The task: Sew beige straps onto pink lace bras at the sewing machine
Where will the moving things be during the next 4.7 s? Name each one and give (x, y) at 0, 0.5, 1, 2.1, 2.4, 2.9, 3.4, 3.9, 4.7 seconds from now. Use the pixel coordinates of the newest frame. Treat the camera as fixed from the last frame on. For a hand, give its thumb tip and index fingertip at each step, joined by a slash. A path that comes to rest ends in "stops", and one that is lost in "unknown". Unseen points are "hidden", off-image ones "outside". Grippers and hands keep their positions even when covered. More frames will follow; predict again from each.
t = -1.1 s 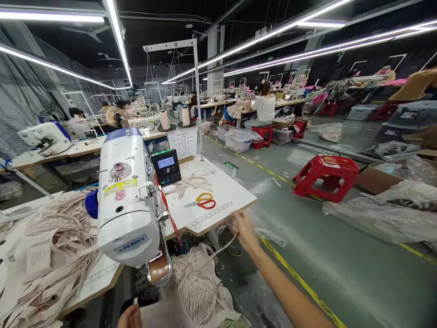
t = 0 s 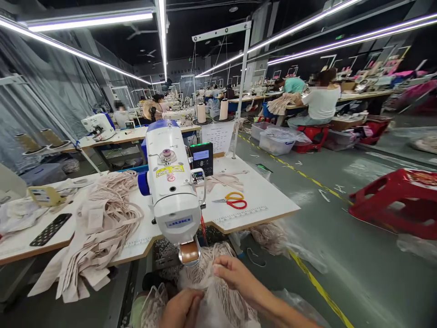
pale pink lace bra: (215, 302) (209, 285) (205, 290) (211, 307) (210, 305) (211, 303) (202, 278) (201, 278) (211, 267)
thin beige strap: (207, 276) hidden hidden (205, 277) (205, 280) (204, 278) (197, 253) (195, 256) hidden
right hand: (211, 277)/(213, 281) outside (201, 316)/(202, 320) (204, 277)/(205, 283) (205, 281)/(205, 288) (204, 277)/(202, 280) (197, 248)/(199, 257) (201, 254)/(194, 250) (202, 242)/(196, 243)

